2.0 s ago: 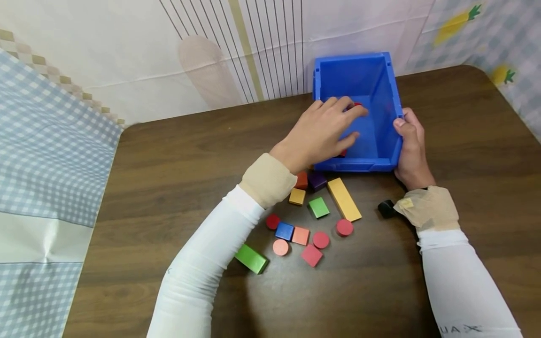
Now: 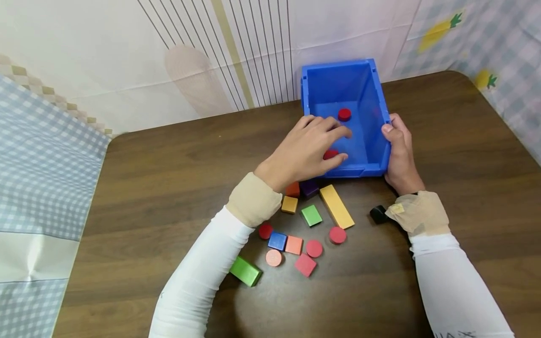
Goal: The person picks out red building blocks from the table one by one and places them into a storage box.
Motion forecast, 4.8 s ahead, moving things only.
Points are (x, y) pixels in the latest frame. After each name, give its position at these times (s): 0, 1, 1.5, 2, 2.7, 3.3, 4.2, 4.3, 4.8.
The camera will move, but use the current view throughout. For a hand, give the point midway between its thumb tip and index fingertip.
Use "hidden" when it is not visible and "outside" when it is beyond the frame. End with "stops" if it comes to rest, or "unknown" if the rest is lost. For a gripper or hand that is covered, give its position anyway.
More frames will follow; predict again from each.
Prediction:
left hand: (351, 147) (353, 163) (354, 171) (357, 178) (357, 190) (352, 196) (357, 216) (358, 219) (353, 231)

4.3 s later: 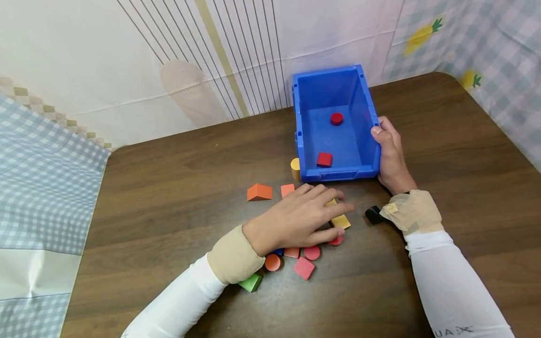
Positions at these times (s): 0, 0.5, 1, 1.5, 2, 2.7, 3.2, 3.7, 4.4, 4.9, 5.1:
red cylinder block: (336, 239) (336, 239) (336, 241) (337, 242) (337, 243) (340, 241) (343, 241) (342, 235) (338, 217) (336, 212) (334, 211)
left hand: (351, 220) (347, 232) (346, 245) (343, 245) (340, 245) (343, 241) (348, 243) (345, 236) (345, 219) (343, 214) (341, 213)

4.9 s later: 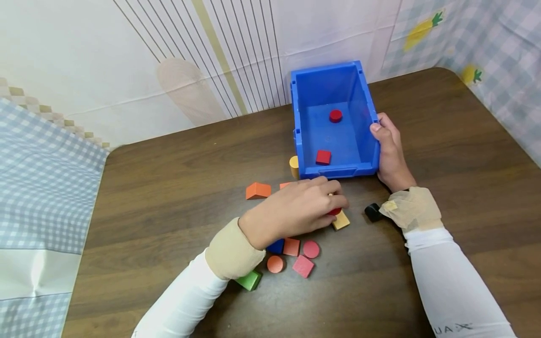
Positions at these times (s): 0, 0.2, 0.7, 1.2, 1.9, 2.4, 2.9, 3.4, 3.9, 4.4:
red cylinder block: (335, 210) (333, 209) (332, 208) (332, 206) (333, 209) (332, 206) (330, 196) (329, 191) (329, 189) (325, 172)
left hand: (342, 213) (340, 212) (339, 211) (338, 210) (339, 211) (338, 209) (338, 198) (341, 191) (339, 194) (333, 176)

